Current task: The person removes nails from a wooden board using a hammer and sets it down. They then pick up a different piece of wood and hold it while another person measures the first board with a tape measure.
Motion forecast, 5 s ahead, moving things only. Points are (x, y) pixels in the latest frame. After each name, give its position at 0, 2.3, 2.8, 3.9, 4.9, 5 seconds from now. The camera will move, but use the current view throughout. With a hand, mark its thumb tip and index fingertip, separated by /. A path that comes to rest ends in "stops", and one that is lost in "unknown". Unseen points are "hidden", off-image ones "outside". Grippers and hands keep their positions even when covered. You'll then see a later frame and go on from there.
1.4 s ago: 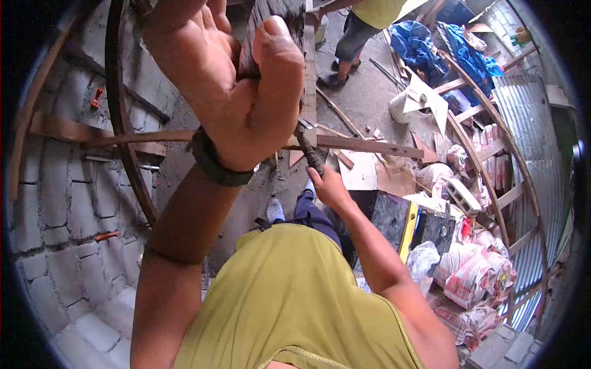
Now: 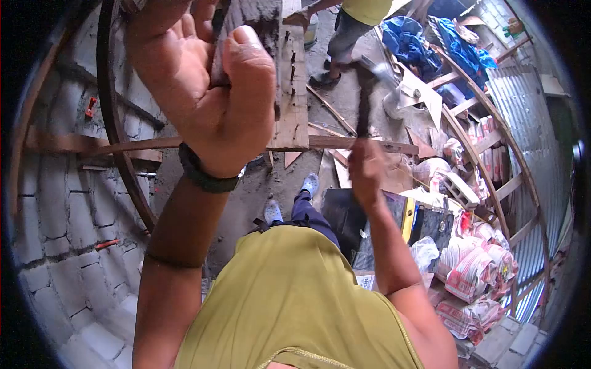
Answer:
claw hammer with dark handle: (365, 103) (541, 130) (331, 115) (385, 220) (392, 228) (392, 226)
left hand: (230, 22)/outside (230, 33)/outside (243, 29)/outside (217, 62)/(164, 35) (199, 144)/(187, 136) (208, 149)/(196, 139)
right hand: (359, 141)/(352, 153) (524, 141)/(496, 125) (343, 151)/(344, 171) (385, 236)/(390, 240) (381, 242)/(393, 240) (381, 242)/(393, 241)

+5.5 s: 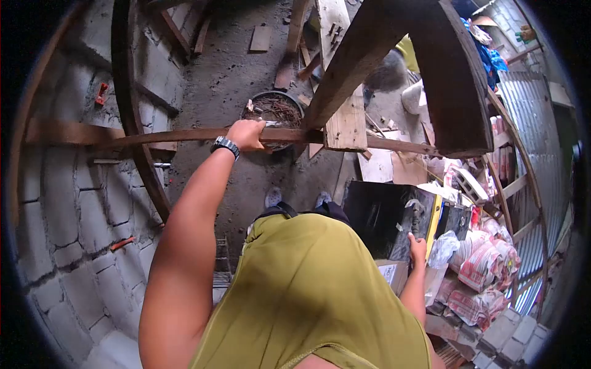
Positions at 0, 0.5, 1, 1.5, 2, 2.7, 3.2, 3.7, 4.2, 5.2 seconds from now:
claw hammer with dark handle: (416, 220) (405, 239) (402, 236) (418, 219) (418, 213) (452, 155) hidden hidden hidden hidden
left hand: (266, 144)/(261, 128) (263, 140)/(259, 132) (262, 138)/(261, 129) (312, 72)/(299, 36) (520, 187)/(471, 160) (512, 146)/(464, 153) (508, 147)/(462, 146) (516, 154)/(468, 158) (501, 172)/(485, 172) (507, 180)/(475, 162)
right hand: (409, 233)/(414, 242) (393, 254)/(396, 261) (392, 251)/(394, 258) (410, 230)/(412, 238) (413, 225)/(414, 231) (444, 175)/(440, 180) (417, 204)/(428, 201) (396, 225)/(417, 218) (394, 227)/(414, 226) (393, 233)/(415, 230)

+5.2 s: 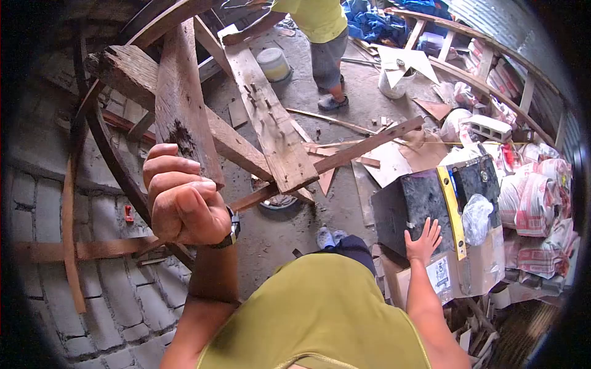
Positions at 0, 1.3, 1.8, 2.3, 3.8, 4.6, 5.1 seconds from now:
left hand: (185, 195)/(202, 189) (319, 178)/(310, 145) (321, 180)/(298, 143) stops

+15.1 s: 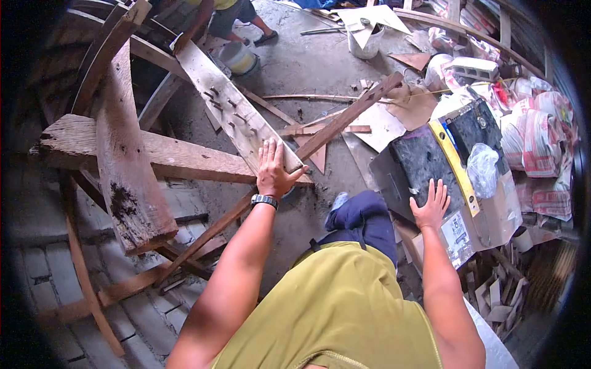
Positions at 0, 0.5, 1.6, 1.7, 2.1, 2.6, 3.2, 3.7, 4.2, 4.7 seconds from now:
right hand: (414, 199)/(434, 179) (413, 199)/(433, 179) (400, 156)/(415, 134) stops

